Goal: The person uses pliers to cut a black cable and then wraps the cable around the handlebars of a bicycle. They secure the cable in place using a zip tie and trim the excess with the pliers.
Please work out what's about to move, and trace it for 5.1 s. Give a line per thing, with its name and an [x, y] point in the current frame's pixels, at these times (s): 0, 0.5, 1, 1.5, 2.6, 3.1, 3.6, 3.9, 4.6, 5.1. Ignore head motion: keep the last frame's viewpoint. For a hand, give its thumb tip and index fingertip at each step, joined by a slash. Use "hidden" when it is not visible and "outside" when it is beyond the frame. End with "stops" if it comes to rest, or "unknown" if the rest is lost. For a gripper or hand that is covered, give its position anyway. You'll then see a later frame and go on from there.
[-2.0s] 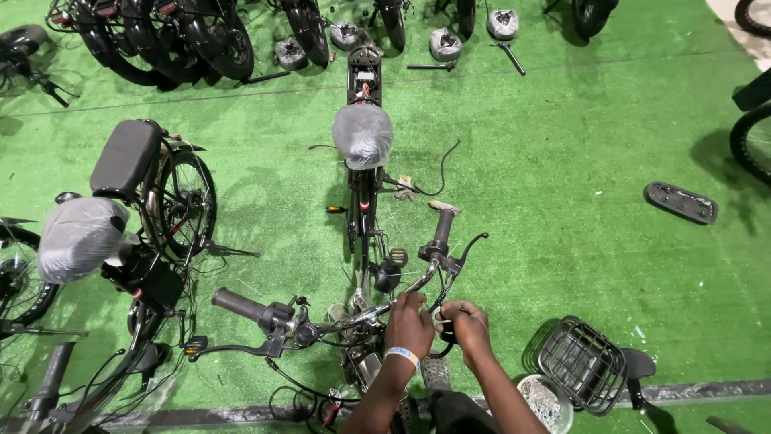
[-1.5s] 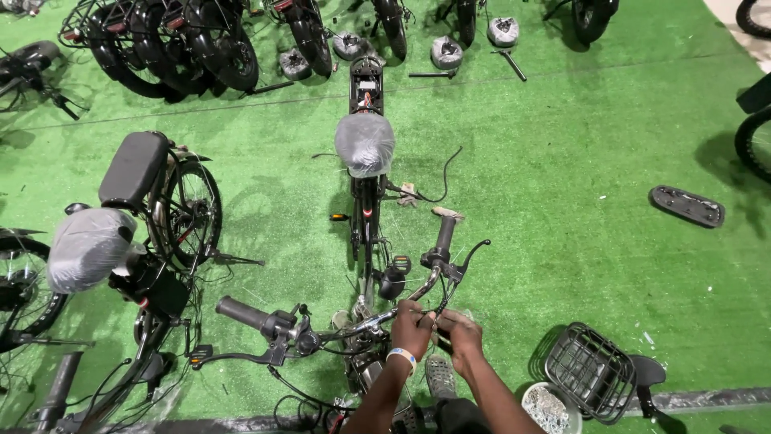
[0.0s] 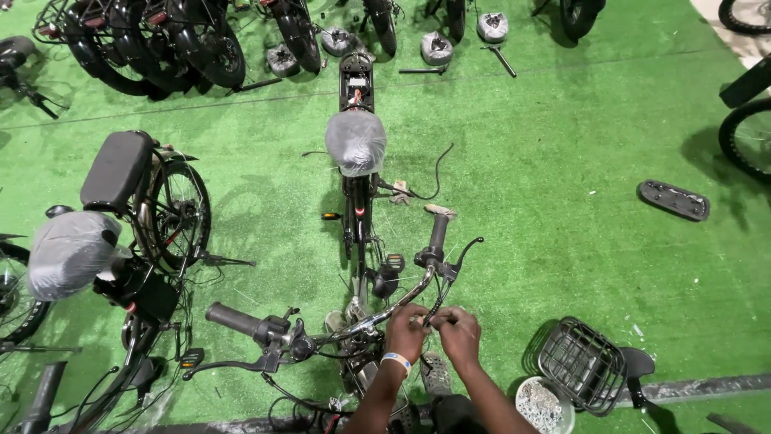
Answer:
left hand: [417, 324]/[430, 314] [420, 326]/[414, 319] [421, 324]/[425, 314] [417, 319]/[423, 309] [427, 351]/[428, 354] [420, 319]/[425, 319] [416, 324]/[421, 308] [415, 335]/[416, 318] [419, 322]/[422, 327] [415, 323]/[419, 318]
right hand: [436, 319]/[433, 317] [438, 318]/[432, 314] [438, 323]/[440, 327] [431, 322]/[433, 314] [427, 322]/[427, 322] [432, 324]/[434, 321] [429, 327]/[430, 318] [433, 327]/[424, 323] [434, 326]/[435, 329] [428, 334]/[424, 318]

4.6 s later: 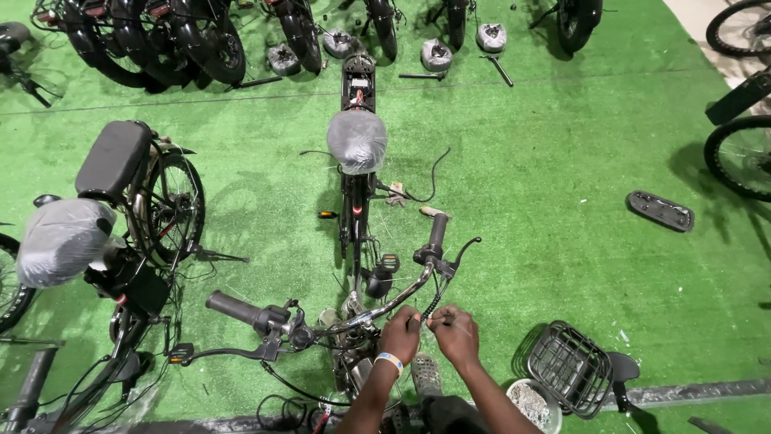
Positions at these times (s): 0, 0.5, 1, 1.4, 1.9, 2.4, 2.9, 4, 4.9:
left hand: [416, 317]/[418, 322] [412, 318]/[416, 313] [426, 358]/[426, 369] [419, 318]/[421, 332] [407, 328]/[407, 305] [424, 353]/[417, 349] [409, 319]/[413, 333] [415, 358]/[419, 351] [408, 329]/[405, 332]
right hand: [430, 321]/[432, 324] [425, 329]/[420, 313] [426, 322]/[423, 322] [429, 323]/[434, 329] [420, 324]/[417, 317] [421, 320]/[419, 320] [428, 326]/[431, 330] [418, 326]/[419, 326] [418, 330]/[420, 325]

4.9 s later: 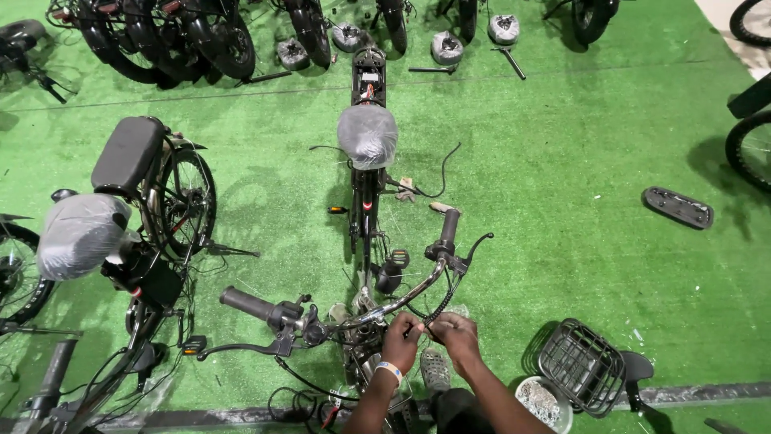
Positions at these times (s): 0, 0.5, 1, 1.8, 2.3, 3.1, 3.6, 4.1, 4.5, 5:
left hand: [420, 324]/[417, 328] [414, 332]/[417, 321] [422, 323]/[426, 317] [427, 336]/[412, 322] [412, 332]/[418, 315] [423, 324]/[428, 334] [418, 327]/[408, 321] [409, 335]/[411, 326] [430, 364]/[431, 355] [425, 326]/[424, 340]
right hand: [431, 325]/[432, 321] [429, 323]/[428, 322] [437, 327]/[433, 325] [433, 331]/[433, 330] [428, 317]/[442, 309] [435, 327]/[439, 334] [427, 330]/[428, 328] [426, 326]/[425, 328] [425, 327]/[432, 334] [436, 332]/[441, 337]

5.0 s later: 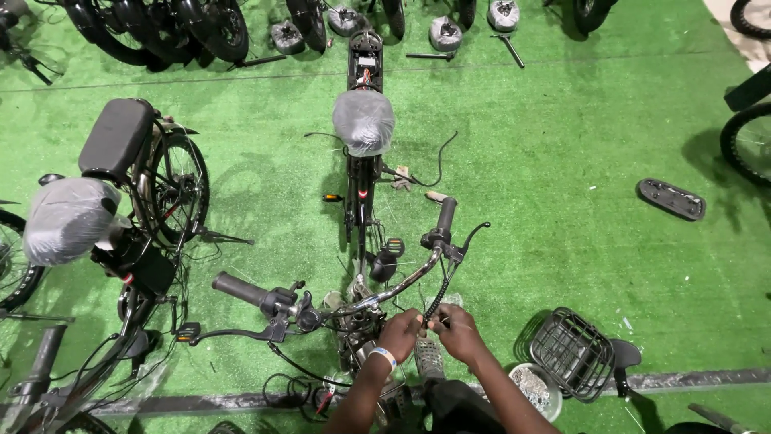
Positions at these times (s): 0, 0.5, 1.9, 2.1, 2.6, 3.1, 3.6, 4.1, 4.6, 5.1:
left hand: [421, 315]/[419, 329] [416, 319]/[419, 317] [424, 322]/[416, 316] [403, 316]/[408, 310] [407, 318]/[408, 313] [409, 325]/[411, 325] [417, 316]/[417, 316] [416, 317]/[408, 297] [413, 327]/[405, 317] [411, 319]/[418, 317]
right hand: [431, 321]/[436, 326] [425, 320]/[425, 326] [423, 318]/[426, 322] [426, 312]/[427, 320] [422, 320]/[422, 308] [420, 320]/[425, 322] [429, 317]/[426, 323] [422, 321]/[420, 322] [416, 309]/[415, 318] [424, 326]/[425, 324]

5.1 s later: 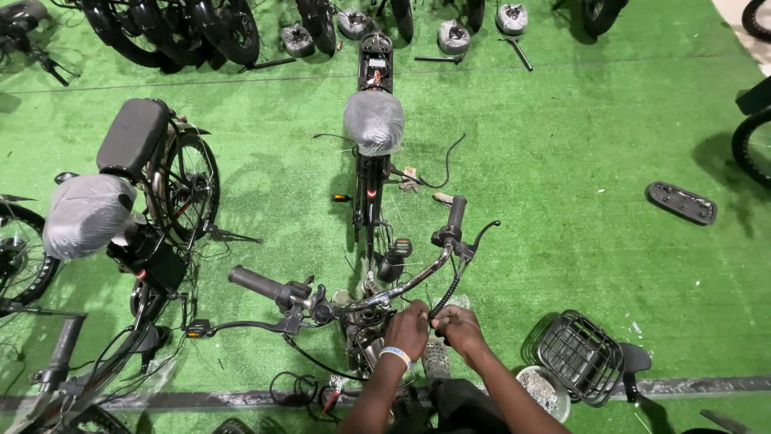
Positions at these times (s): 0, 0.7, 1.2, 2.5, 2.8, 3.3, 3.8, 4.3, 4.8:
left hand: [420, 316]/[427, 315] [423, 317]/[410, 312] [410, 335]/[408, 320] [417, 322]/[416, 317] [415, 324]/[414, 323] [412, 322]/[409, 304] [430, 348]/[434, 348] [417, 321]/[427, 321] [414, 322]/[413, 321]
right hand: [433, 323]/[434, 321] [427, 319]/[427, 320] [431, 319]/[426, 318] [429, 321]/[433, 321] [423, 323]/[431, 322] [425, 320]/[420, 314] [426, 321]/[431, 326] [430, 327]/[436, 327] [427, 321]/[428, 325]

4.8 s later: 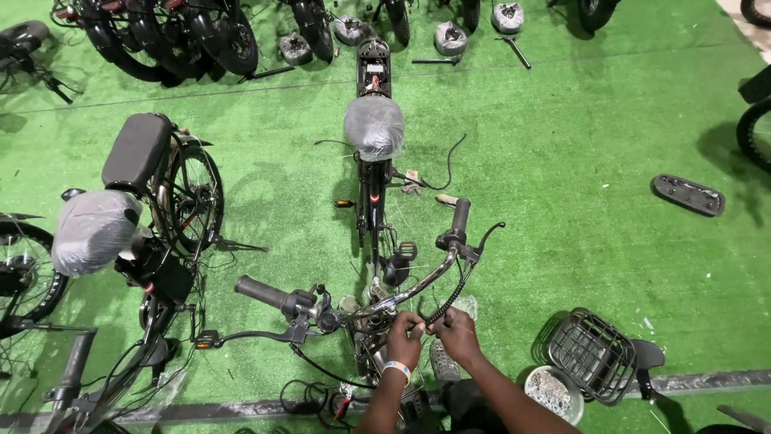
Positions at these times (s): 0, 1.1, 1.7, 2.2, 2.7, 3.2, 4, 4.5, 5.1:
left hand: [422, 326]/[420, 324] [422, 328]/[424, 315] [414, 332]/[421, 326] [424, 359]/[415, 324] [418, 345]/[419, 335] [420, 330]/[426, 320] [419, 332]/[421, 314] [428, 351]/[435, 335] [416, 338]/[423, 327]
right hand: [434, 324]/[435, 328] [432, 329]/[439, 331] [428, 326]/[435, 329] [426, 325]/[429, 329] [428, 320]/[422, 317] [437, 332]/[440, 343] [431, 328]/[430, 324] [429, 329]/[434, 339] [432, 329]/[443, 323]

